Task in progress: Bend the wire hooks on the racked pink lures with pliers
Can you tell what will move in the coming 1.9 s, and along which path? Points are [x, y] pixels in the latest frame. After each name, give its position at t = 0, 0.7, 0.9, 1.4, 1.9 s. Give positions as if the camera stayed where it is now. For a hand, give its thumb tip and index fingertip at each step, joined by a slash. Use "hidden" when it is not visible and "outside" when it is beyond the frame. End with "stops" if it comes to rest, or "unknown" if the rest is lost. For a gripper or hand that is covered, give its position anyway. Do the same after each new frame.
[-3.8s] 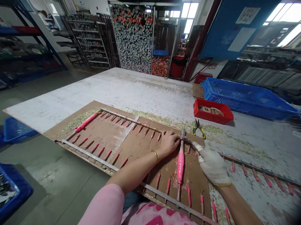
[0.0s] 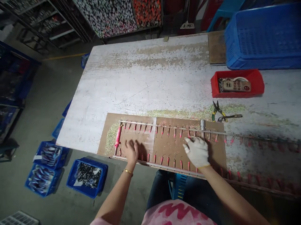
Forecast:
left hand: [135, 144]/[133, 140] [174, 125]/[173, 115] [174, 122]/[171, 113] [175, 121]/[174, 110] [173, 121]/[171, 111]
right hand: [186, 144]/[186, 139] [175, 137]/[172, 134] [174, 137]/[171, 134] [174, 136]/[171, 133] [173, 136]/[170, 132]

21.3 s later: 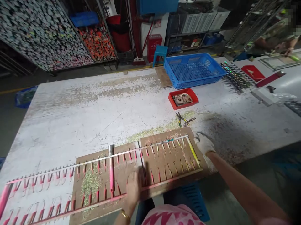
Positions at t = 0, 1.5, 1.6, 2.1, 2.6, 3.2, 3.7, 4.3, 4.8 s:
metal hook rack with one yellow end bar: [112, 175] [143, 188] [143, 188] [144, 179] [143, 174] [144, 174] [146, 175] [132, 177] [144, 191]
bent metal hand tool: [190, 121] [200, 171] [200, 177] hidden hidden hidden hidden [203, 168] [213, 157]
left hand: [139, 175]/[139, 168] [168, 152]/[166, 150] [178, 140]/[175, 139] [184, 131]/[177, 122] [183, 131]/[177, 122] [186, 132]/[181, 131] [186, 132]/[182, 132] [173, 147]/[172, 147] [197, 161]/[190, 158]
right hand: [195, 139]/[196, 134] [203, 163]/[198, 163] [203, 169]/[198, 169] [200, 173]/[197, 171] [197, 173]/[196, 171] [199, 169]/[197, 170] [199, 169]/[198, 171] [207, 163]/[203, 161] [216, 161]/[213, 156]

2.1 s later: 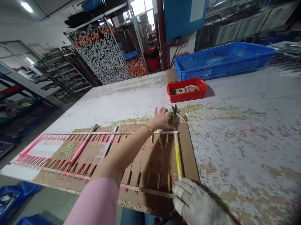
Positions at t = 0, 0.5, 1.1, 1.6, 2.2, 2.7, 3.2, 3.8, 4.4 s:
metal hook rack with one yellow end bar: [80, 151] [85, 147] [84, 145] [84, 148] [83, 151] [69, 161] [59, 171] [62, 170] [57, 175]
bent metal hand tool: hidden hidden hidden hidden [180, 194] [214, 186] [214, 202] [214, 207] [212, 193]
left hand: [176, 130]/[170, 117] [176, 130]/[171, 118] [179, 132]/[174, 130] [178, 132]/[174, 131] [141, 137]/[142, 139] [180, 181]/[172, 173] [180, 185]/[182, 185] [177, 186]/[179, 184] [179, 190]/[179, 187]
right hand: [175, 206]/[171, 199] [172, 203]/[172, 200] [175, 197]/[172, 197] [177, 197]/[173, 199] [193, 191]/[188, 184] [221, 199]/[223, 189] [222, 211]/[224, 195] [218, 219]/[219, 199] [215, 203]/[220, 188]

